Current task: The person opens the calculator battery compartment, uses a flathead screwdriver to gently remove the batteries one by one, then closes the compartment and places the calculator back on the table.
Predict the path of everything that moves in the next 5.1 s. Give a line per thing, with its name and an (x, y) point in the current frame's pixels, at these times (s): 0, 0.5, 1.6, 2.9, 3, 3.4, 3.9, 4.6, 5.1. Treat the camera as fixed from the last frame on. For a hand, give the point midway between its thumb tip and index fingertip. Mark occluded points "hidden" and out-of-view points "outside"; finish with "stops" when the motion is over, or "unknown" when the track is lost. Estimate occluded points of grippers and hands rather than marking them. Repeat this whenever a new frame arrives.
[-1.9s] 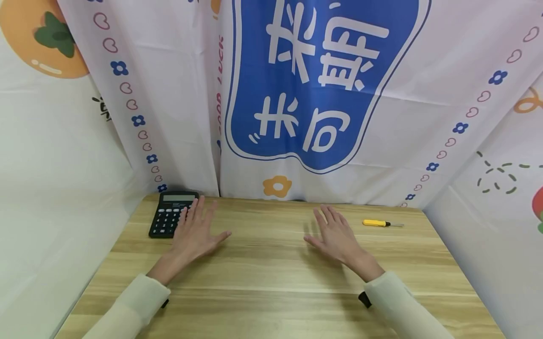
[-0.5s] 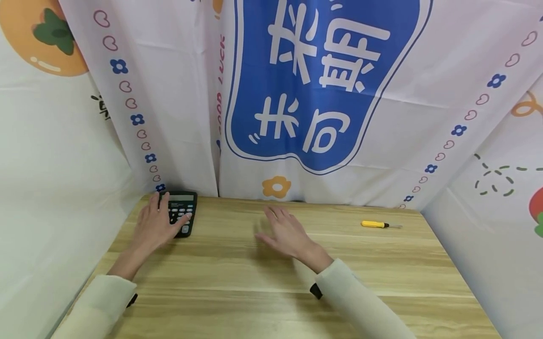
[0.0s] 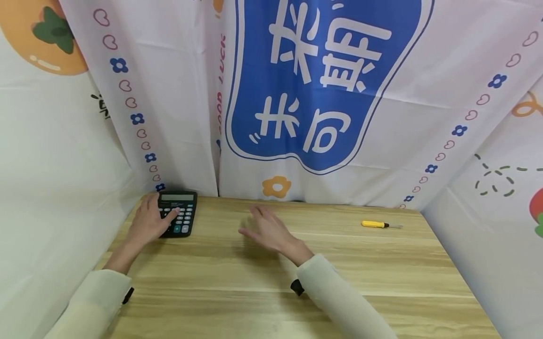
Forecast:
black desktop calculator: (175, 214) (174, 214) (173, 214) (173, 214) (173, 215) (174, 216) (177, 215) (186, 214) (203, 212)
left hand: (161, 199) (157, 200) (150, 204) (151, 206) (152, 208) (154, 213) (156, 212) (165, 211) (181, 209)
right hand: (237, 216) (222, 216) (199, 217) (184, 218) (184, 219) (184, 219) (187, 222) (198, 219) (215, 218)

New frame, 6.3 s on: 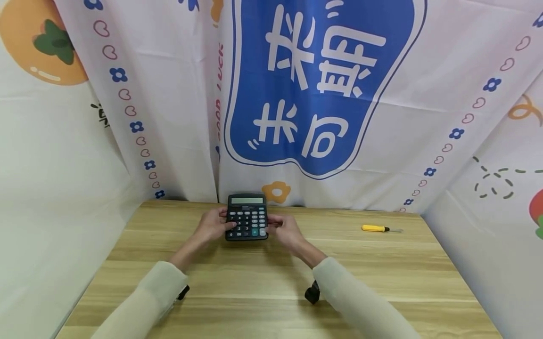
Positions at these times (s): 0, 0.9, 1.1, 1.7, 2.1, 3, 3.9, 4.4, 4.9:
black desktop calculator: (247, 218) (271, 227) (274, 230) (277, 237) stops
left hand: (226, 217) (250, 229) (254, 232) (259, 242) (259, 242) (258, 241) (261, 242) (264, 248) (265, 251)
right hand: (258, 222) (281, 233) (284, 235) (287, 241) (287, 242) (288, 242) (289, 224) (285, 219) (282, 217)

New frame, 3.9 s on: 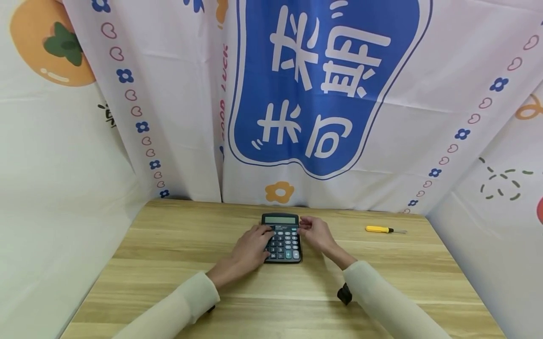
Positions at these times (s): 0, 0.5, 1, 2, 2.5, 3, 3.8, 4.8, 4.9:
black desktop calculator: (282, 238) (281, 238) (281, 239) (281, 237) (280, 234) (282, 228) (285, 218) (282, 212) (281, 213)
left hand: (264, 242) (268, 248) (269, 251) (270, 250) (266, 241) (263, 232) (264, 227) (268, 220) (268, 219)
right hand: (292, 224) (288, 219) (285, 217) (286, 218) (286, 219) (289, 215) (291, 200) stops

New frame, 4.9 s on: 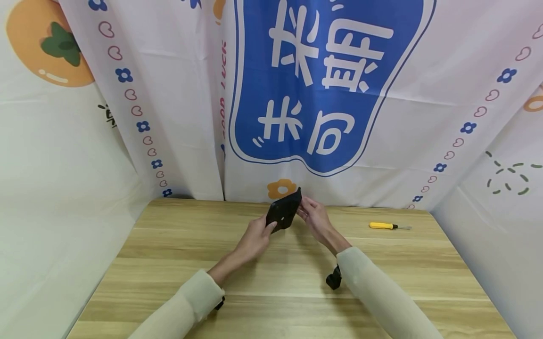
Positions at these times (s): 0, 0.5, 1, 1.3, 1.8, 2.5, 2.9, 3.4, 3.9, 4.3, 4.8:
black desktop calculator: (283, 211) (284, 215) (284, 218) (284, 219) (286, 228) (287, 236) (286, 239) (285, 242) stops
small black battery cover: hidden hidden (294, 214) (294, 214) (296, 219) (292, 225) (289, 228) stops
left hand: (270, 218) (272, 221) (273, 224) (271, 224) (271, 228) (270, 241) (268, 246) (264, 251) stops
right hand: (292, 197) (294, 198) (293, 197) (290, 197) (284, 201) (274, 210) (270, 213) (269, 216) (268, 218) stops

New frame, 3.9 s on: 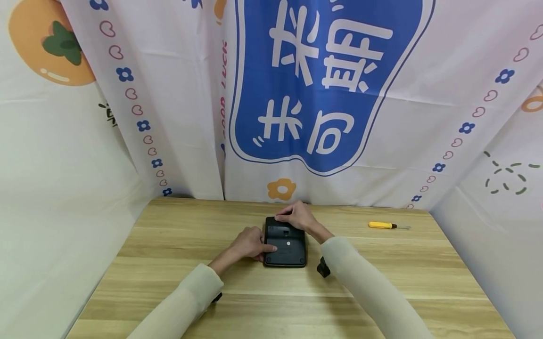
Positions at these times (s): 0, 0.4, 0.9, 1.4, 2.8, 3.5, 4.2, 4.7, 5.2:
left hand: (263, 252) (263, 251) (262, 252) (262, 252) (271, 237) stops
right hand: (268, 217) (268, 218) (269, 220) (269, 221) (273, 232) stops

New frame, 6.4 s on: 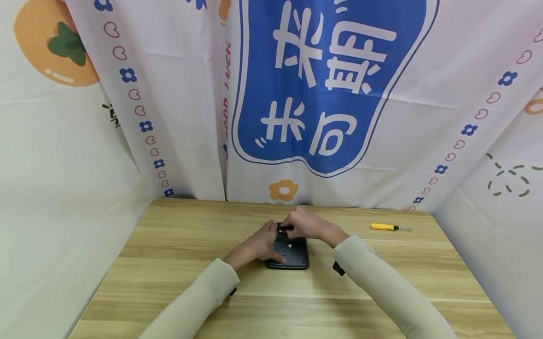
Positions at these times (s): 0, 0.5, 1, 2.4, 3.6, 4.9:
small black battery cover: (287, 228) (284, 224) (288, 219) (306, 212) (324, 210) (338, 208)
right hand: (276, 232) (278, 225) (281, 220) (300, 208) (317, 206) (330, 203)

